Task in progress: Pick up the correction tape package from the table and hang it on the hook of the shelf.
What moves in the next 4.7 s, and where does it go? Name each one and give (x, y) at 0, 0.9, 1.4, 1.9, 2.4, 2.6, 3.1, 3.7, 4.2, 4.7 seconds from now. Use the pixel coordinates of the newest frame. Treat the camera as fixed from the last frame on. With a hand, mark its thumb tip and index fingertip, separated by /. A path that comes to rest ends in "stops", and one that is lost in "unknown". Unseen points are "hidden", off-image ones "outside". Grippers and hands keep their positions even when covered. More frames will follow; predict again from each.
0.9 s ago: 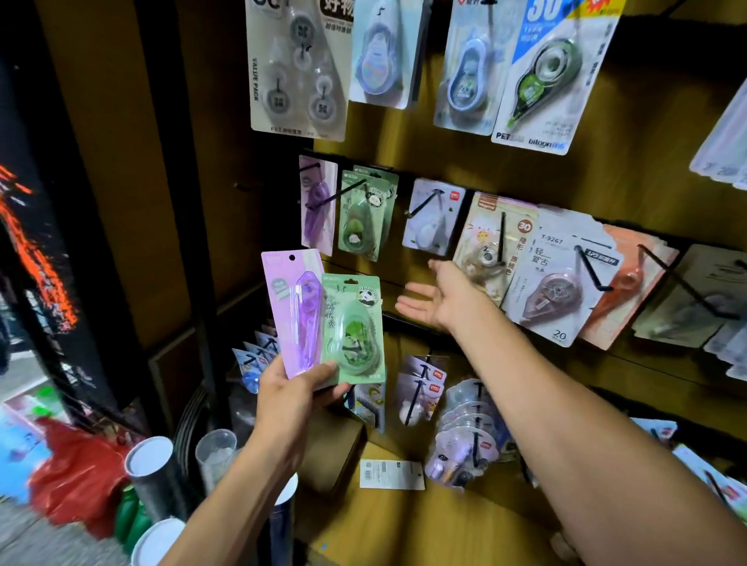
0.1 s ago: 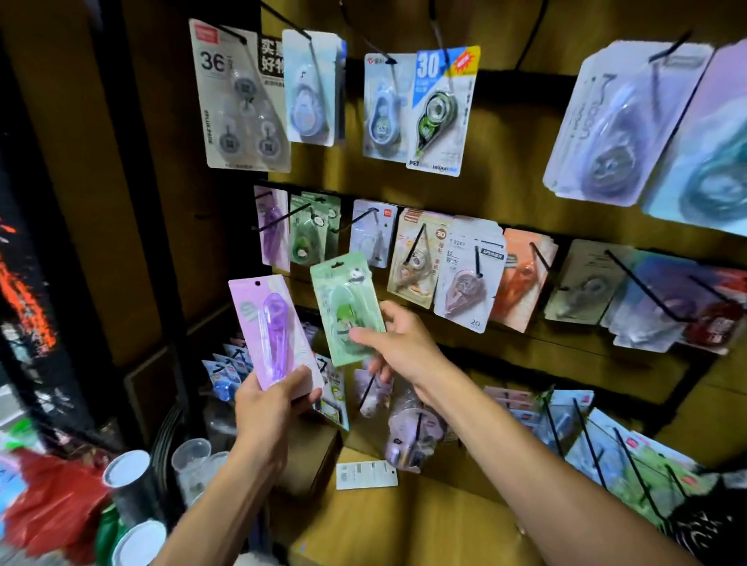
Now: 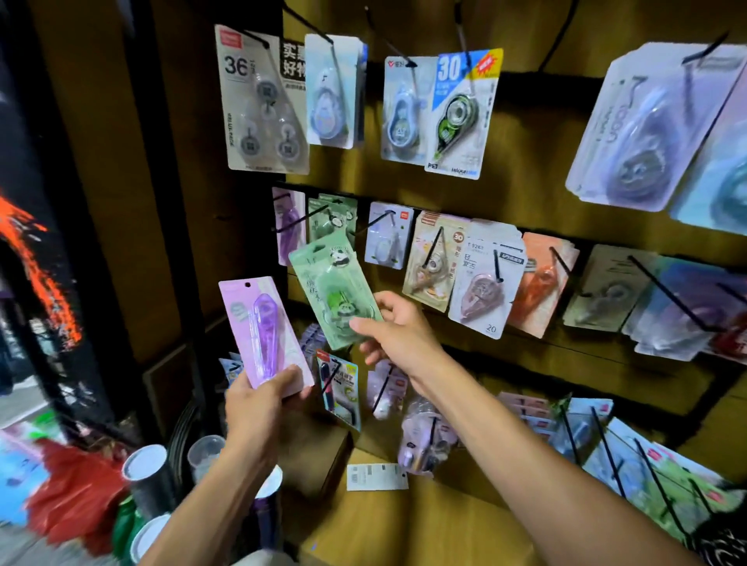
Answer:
green panda correction tape package: (335, 289) (277, 271) (272, 273) (276, 275) (325, 238) (333, 234) (325, 237) stops
purple correction tape package: (265, 334) (216, 342) (214, 342) (211, 339) (216, 304) (227, 303) (277, 312) (238, 270) (243, 260) (279, 233)
left hand: (297, 369)/(289, 360) (247, 375)/(240, 363) (244, 374)/(236, 362) (242, 370)/(235, 360) (244, 337)/(236, 324) (252, 340)/(245, 328) (298, 362)/(293, 350) (245, 394)/(233, 364) (236, 388)/(223, 354) (218, 369)/(205, 339)
right hand: (351, 323)/(356, 312) (278, 296)/(285, 292) (271, 297)/(279, 295) (275, 297)/(280, 299) (317, 256)/(329, 264) (320, 253)/(326, 266) (296, 328)/(287, 323) (269, 293)/(257, 285) (269, 285)/(259, 277) (286, 261)/(292, 259)

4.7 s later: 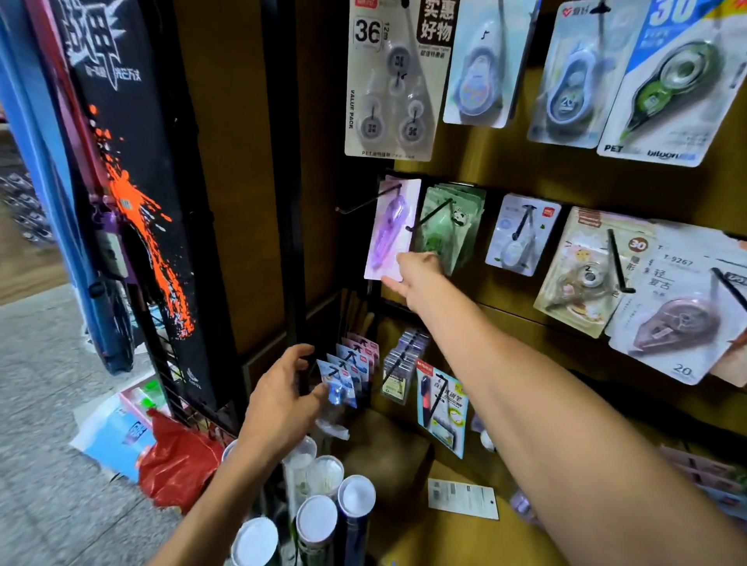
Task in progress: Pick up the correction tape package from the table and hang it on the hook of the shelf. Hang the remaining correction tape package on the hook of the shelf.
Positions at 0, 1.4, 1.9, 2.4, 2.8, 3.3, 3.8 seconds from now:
purple correction tape package: (462, 498) (462, 498) (479, 525) (501, 560) outside outside (673, 443)
left hand: (329, 384)/(314, 346) outside/(476, 557) unknown
right hand: (399, 261)/(402, 259) outside outside outside outside outside outside

